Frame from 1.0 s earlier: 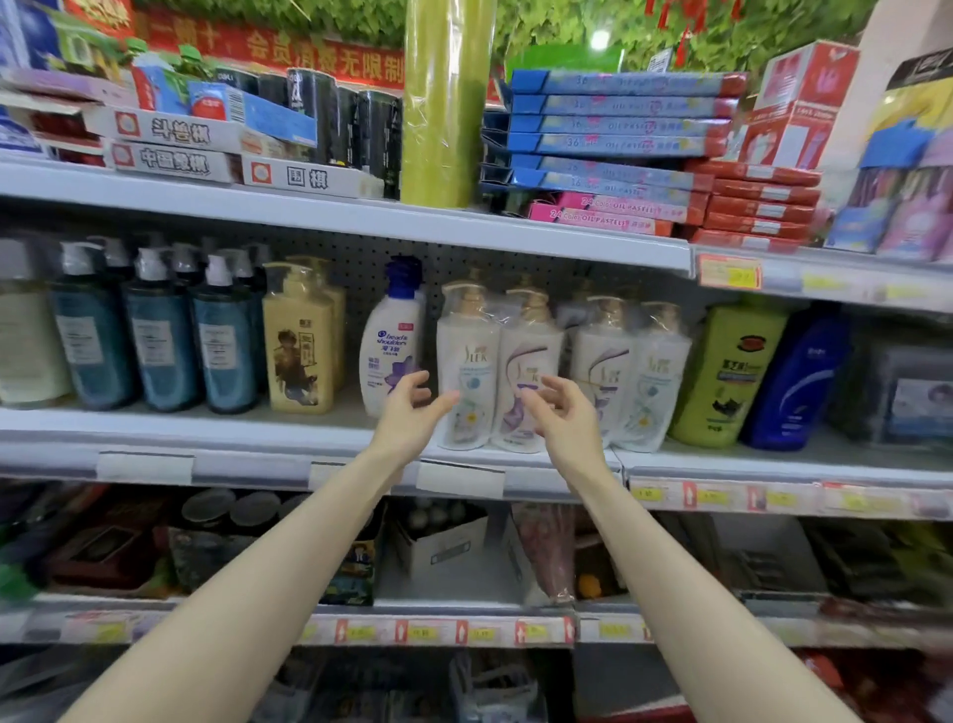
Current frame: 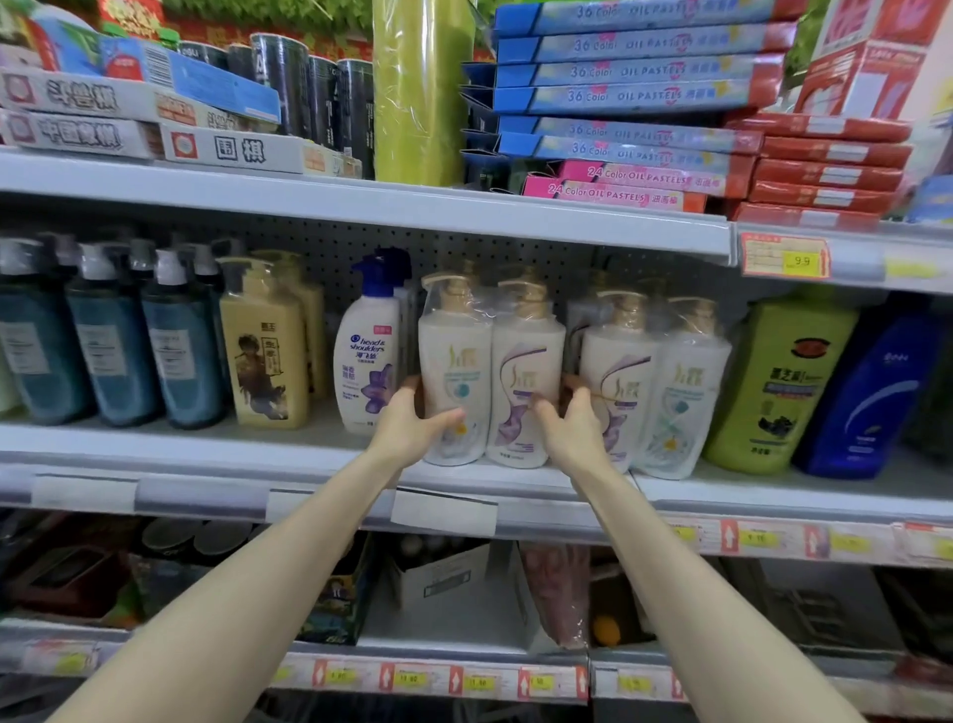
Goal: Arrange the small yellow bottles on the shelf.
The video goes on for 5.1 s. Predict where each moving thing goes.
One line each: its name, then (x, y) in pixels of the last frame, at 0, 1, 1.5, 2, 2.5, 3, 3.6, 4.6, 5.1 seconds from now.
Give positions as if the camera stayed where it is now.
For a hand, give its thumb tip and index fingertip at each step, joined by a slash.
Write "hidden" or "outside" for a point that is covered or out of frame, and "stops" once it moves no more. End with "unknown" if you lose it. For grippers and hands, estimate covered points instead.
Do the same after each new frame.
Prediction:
left hand: (464, 407)/(438, 383) (465, 398)/(441, 373) (466, 394)/(441, 369) (465, 394)/(441, 367) (466, 392)/(440, 364) (466, 395)/(440, 367) (466, 392)/(442, 367) (462, 392)/(429, 357) (516, 388)/(491, 362)
right hand: (539, 391)/(563, 380) (534, 390)/(557, 367) (531, 387)/(555, 365) (534, 395)/(556, 365) (530, 387)/(555, 364) (533, 393)/(557, 366) (535, 398)/(554, 367) (532, 388)/(560, 356) (587, 381)/(597, 365)

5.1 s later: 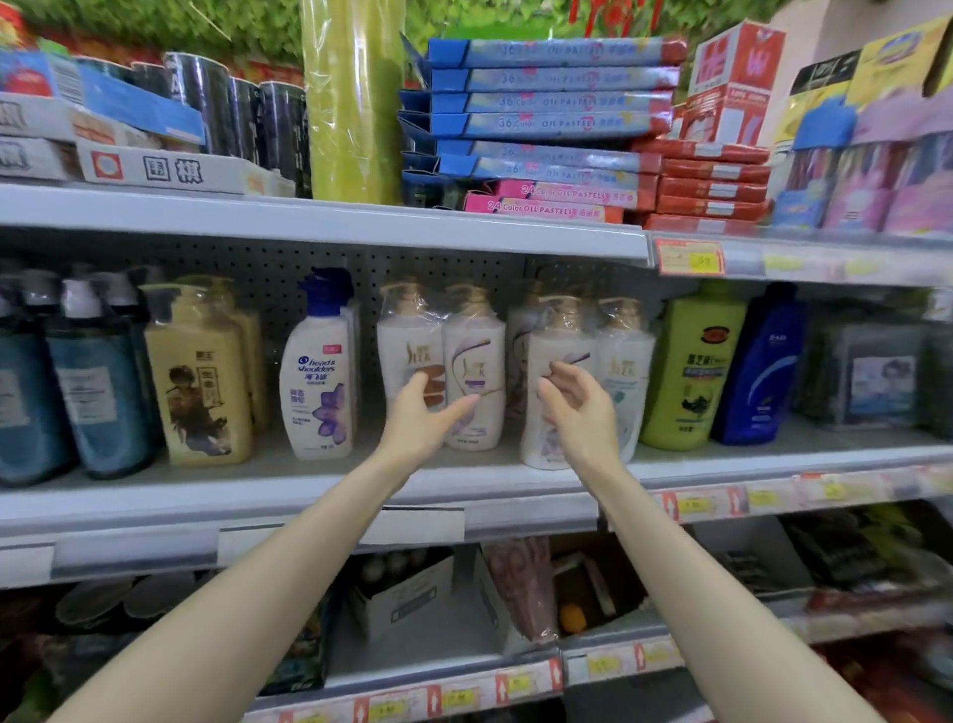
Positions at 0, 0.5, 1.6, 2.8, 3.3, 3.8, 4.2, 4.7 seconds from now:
twin pack of white pump bottles: (588, 388) (588, 388) (582, 379) (574, 372) stops
left hand: (475, 393)/(447, 371) (569, 406)/(519, 384) (565, 408)/(552, 399) (558, 394)/(535, 384) (559, 393)/(536, 384) (555, 396)/(542, 385) (555, 389)/(546, 379) (554, 391)/(535, 378)
right hand: (539, 380)/(546, 364) (639, 389)/(663, 367) (609, 383)/(617, 360) (604, 374)/(615, 353) stops

